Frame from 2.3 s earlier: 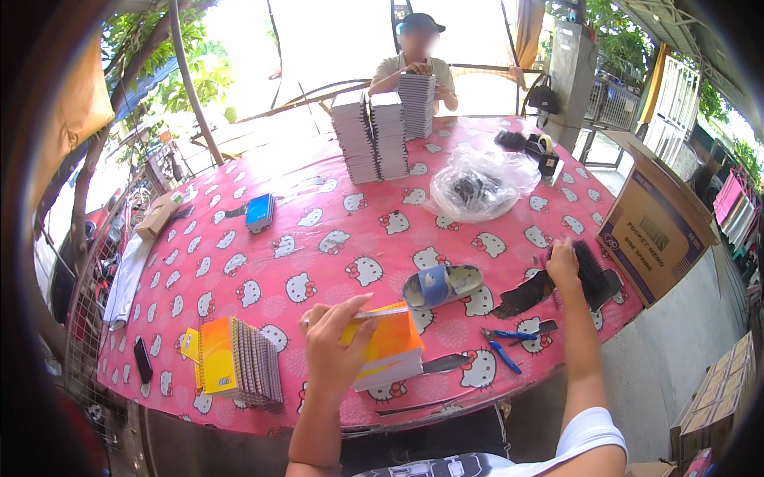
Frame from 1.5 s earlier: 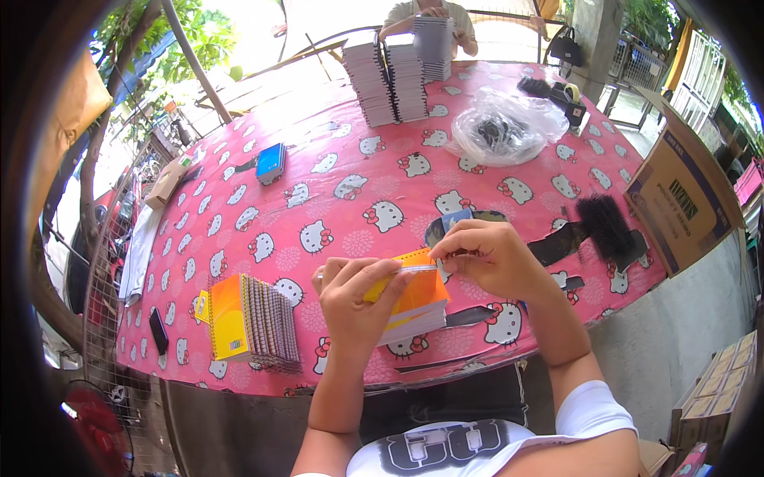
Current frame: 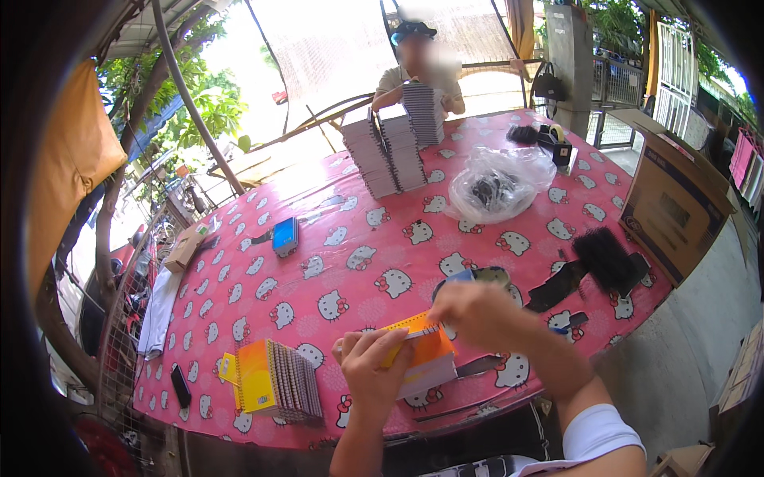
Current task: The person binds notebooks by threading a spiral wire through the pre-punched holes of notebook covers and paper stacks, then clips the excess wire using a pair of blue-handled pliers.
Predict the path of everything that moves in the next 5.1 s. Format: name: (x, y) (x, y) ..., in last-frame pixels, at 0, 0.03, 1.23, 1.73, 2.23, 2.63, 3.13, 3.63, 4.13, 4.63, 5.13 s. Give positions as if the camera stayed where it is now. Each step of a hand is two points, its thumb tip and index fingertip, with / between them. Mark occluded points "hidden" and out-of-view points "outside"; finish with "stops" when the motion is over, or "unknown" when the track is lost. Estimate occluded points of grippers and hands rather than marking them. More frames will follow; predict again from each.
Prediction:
yellow-orange notebook: (392, 347) (391, 348) (416, 338) (415, 337) (375, 315) (400, 335) (395, 345) (254, 377) (267, 375) (253, 373) (253, 373)
yellow-orange notebook: (427, 349) (427, 349) (427, 349) (427, 349) (427, 349) (427, 349) (427, 349) (427, 349) (427, 349) (412, 334) (397, 345)
black spiral wire: (451, 321) (453, 321) (453, 319) (420, 314) (392, 300) (419, 330) (412, 340) (266, 370) (282, 367) (276, 369) (268, 371)
blue slide sandal: (477, 284) (477, 284) (431, 279) (425, 273) (474, 289) stops
blue-handled pliers: (561, 330) (561, 330) (561, 330) (561, 330) (561, 330) (497, 359) (436, 388) (537, 325) (536, 337) stops
left hand: (409, 343)/(400, 332) (406, 344)/(396, 333) (414, 329)/(393, 316) (375, 338)/(362, 319) (387, 350)/(378, 352) (419, 364)/(409, 360) (391, 370)/(381, 364) (248, 331)/(254, 333) (271, 330)/(273, 327) (268, 353)/(258, 333) (315, 371)/(322, 349)
right hand: (440, 312)/(438, 299) (445, 292)/(443, 279) (463, 282)/(442, 250) (437, 283)/(411, 251) (515, 328)/(524, 290) (498, 368)/(499, 341) (459, 386)/(445, 378) (534, 332)/(543, 312) (497, 316)/(498, 296) (394, 371)/(382, 368) (386, 358)/(364, 349)

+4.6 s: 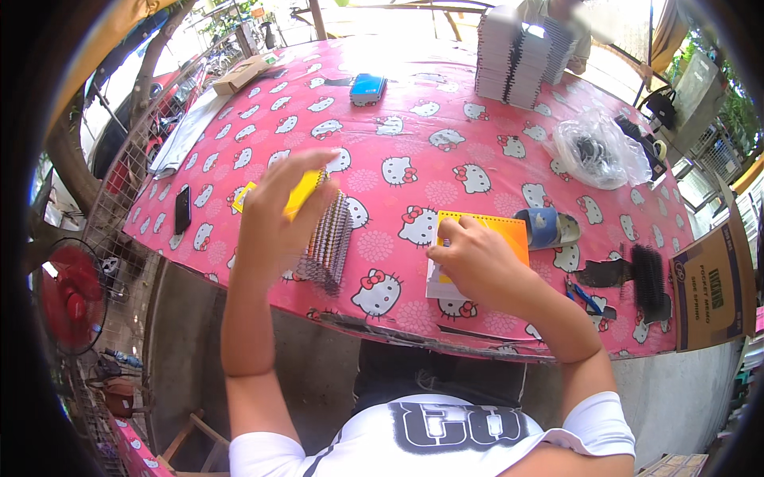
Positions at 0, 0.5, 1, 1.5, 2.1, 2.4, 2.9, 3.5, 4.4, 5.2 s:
black spiral wire: hidden hidden hidden hidden (613, 255) (563, 230) (557, 248) (547, 247) (539, 255) (554, 255)
blue slide sandal: (547, 229) (547, 229) (547, 229) (547, 229) (547, 229) (547, 229) (547, 229) (547, 229) (547, 229) (613, 225)
left hand: (334, 186)/(330, 158) (385, 230)/(393, 209) (452, 230)/(461, 189) (481, 236)/(485, 214) (493, 236)/(491, 228) (504, 240)/(497, 227) (508, 242)/(501, 228) (502, 245)/(498, 227) (495, 249)/(496, 232) (499, 247)/(492, 228)
right hand: (449, 267)/(438, 259) (452, 249)/(433, 229) (522, 248)/(542, 217) (485, 252)/(504, 233) (618, 248)/(623, 243) (570, 224)/(571, 211) (540, 244)/(540, 229) (530, 243)/(535, 233) (523, 244)/(531, 241) (572, 225)/(573, 199)

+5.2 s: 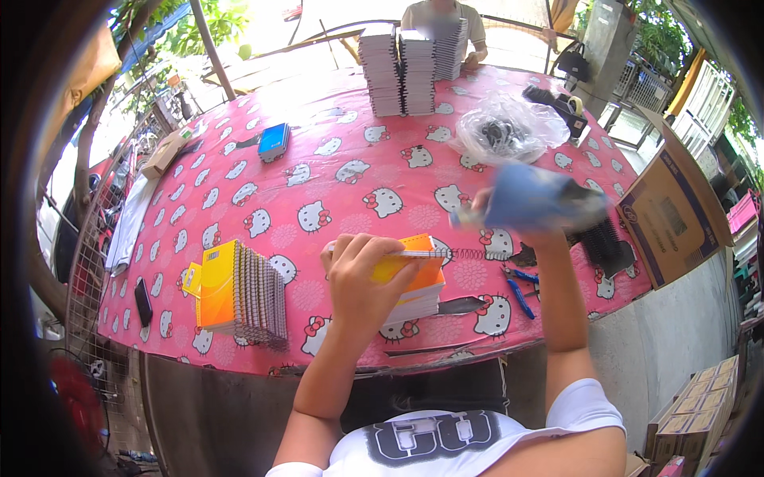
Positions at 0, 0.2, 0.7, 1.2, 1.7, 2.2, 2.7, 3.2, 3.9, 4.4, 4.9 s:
yellow-orange notebook: (389, 262) (392, 262) (400, 265) (404, 268) (392, 234) (398, 258) (355, 258) (218, 281) stops
yellow-orange notebook: (421, 273) (421, 273) (421, 273) (421, 273) (421, 273) (421, 273) (421, 273) (421, 273) (394, 264) (378, 234) (399, 267)
black spiral wire: (472, 254) (469, 254) (443, 249) (412, 249) (413, 234) (422, 264) (339, 233) (200, 286) stops
blue slide sandal: (534, 203) (514, 196) (459, 208) (412, 200) (474, 235) stops
blue-handled pliers: (518, 285) (518, 285) (518, 285) (518, 285) (520, 280) (449, 314) (477, 297) (522, 286) stops
left hand: (413, 264)/(399, 249) (414, 262)/(400, 248) (392, 256)/(373, 229) (359, 261)/(344, 233) (393, 284)/(384, 278) (415, 298)/(407, 293) (303, 279)/(298, 289) (198, 299)/(189, 301) (244, 318)/(213, 284) (310, 263)/(313, 247) (370, 268)/(361, 241)
right hand: (488, 217)/(484, 191) (488, 218)/(484, 199) (460, 215)/(453, 198) (447, 207)/(440, 189) (511, 280)/(525, 250) (443, 330)/(450, 298) (475, 299)/(474, 279) (492, 275)/(494, 251) (385, 293)/(360, 287) (378, 267)/(359, 234) (421, 267)/(427, 237)

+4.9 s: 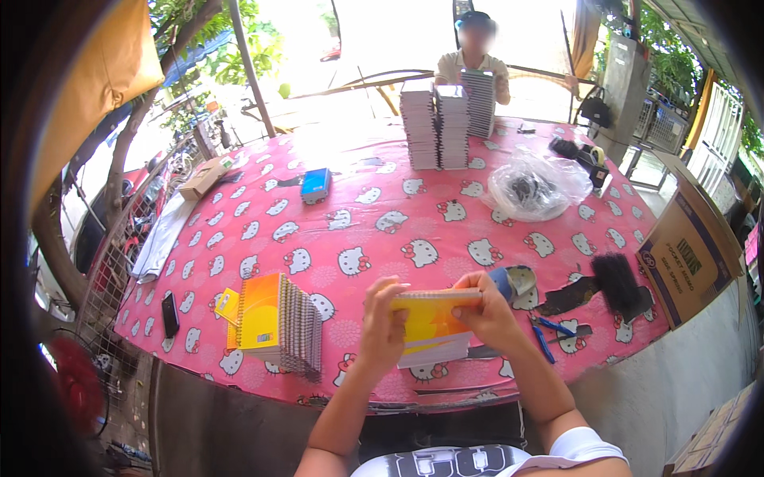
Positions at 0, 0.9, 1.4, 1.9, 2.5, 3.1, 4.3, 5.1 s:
yellow-orange notebook: (434, 312) (419, 309) (424, 307) (425, 307) (425, 308) (425, 314) (438, 312) (443, 309)
black spiral wire: hidden (593, 286) (516, 295) (507, 299) (480, 297) (495, 307) (462, 299) (451, 285)
blue slide sandal: (507, 284) (507, 284) (507, 284) (507, 284) (507, 284) (507, 284) (458, 259) (489, 276)
left hand: (407, 313)/(401, 289) (423, 306)/(424, 295) (448, 307)/(436, 295) (450, 307)/(438, 295) (443, 311)/(440, 294) (439, 315)/(435, 297) (419, 300)/(405, 280) (412, 297)/(406, 278)
right hand: (453, 314)/(460, 288) (598, 277)/(600, 275) (512, 292)/(511, 280) (491, 310)/(488, 297) (461, 305)/(468, 292) (517, 270)/(513, 252) (475, 271)/(472, 253) (513, 288)/(517, 265)

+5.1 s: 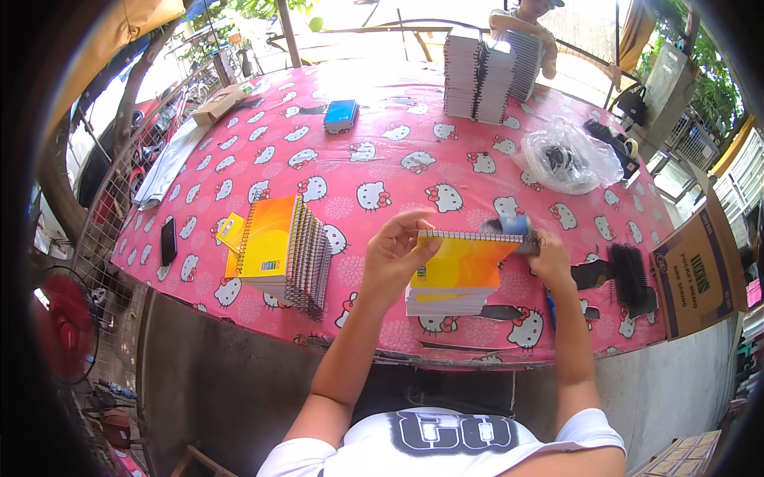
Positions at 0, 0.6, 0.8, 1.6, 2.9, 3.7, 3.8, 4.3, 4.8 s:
yellow-orange notebook: (463, 260) (436, 217) (445, 256) (370, 232) (263, 237) stops
yellow-orange notebook: (462, 277) (462, 277) (462, 277) (462, 277) (462, 277) (450, 256) (449, 255) (442, 263) (449, 259)
black spiral wire: (475, 236) (464, 220) (467, 263) (376, 221) (286, 236) stops
blue-handled pliers: (550, 305) (555, 305) (506, 316) (551, 288) (568, 305) stops
left hand: (433, 242)/(429, 221) (450, 265)/(441, 257) (455, 293)/(450, 285) (337, 243)/(317, 222) (295, 151)/(287, 141) (367, 262)/(372, 248) (369, 260)/(373, 247) (413, 228)/(405, 213) (424, 264)/(429, 232)
right hand: (527, 253)/(535, 231) (545, 315)/(558, 294) (505, 330)/(514, 301) (541, 300)/(546, 282) (500, 293)/(498, 265) (423, 284)/(414, 279) (423, 281)/(413, 275) (431, 284)/(416, 262) (464, 266)/(476, 249)

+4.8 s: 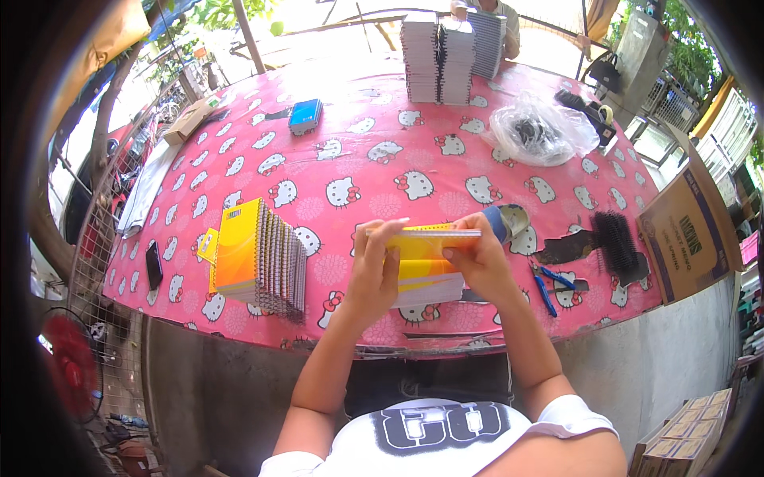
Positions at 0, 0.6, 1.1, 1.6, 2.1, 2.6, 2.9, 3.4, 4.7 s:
yellow-orange notebook: (427, 244) (427, 236) (427, 245) (425, 244) (429, 249) (421, 255) (436, 244) (430, 248) (403, 210)
black spiral wire: hidden (586, 244) (510, 247) (501, 241) (489, 243) (495, 249) (509, 243) (496, 245) (435, 203)
blue slide sandal: (499, 223) (499, 223) (499, 223) (499, 223) (499, 223) (499, 223) (494, 200) (479, 198) (471, 221)
left hand: (400, 252)/(402, 220) (431, 240)/(429, 229) (445, 244)/(436, 233) (447, 244)/(438, 232) (441, 250)/(437, 237) (436, 255)/(433, 240) (453, 249)/(445, 230) (443, 242)/(427, 218) (425, 258)/(414, 255)
right hand: (444, 250)/(454, 232) (588, 232)/(596, 231) (494, 251)/(493, 231) (476, 251)/(475, 238) (460, 248)/(470, 234) (513, 222)/(509, 198) (513, 219)/(511, 198) (500, 210)/(500, 191) (532, 274)/(549, 248)

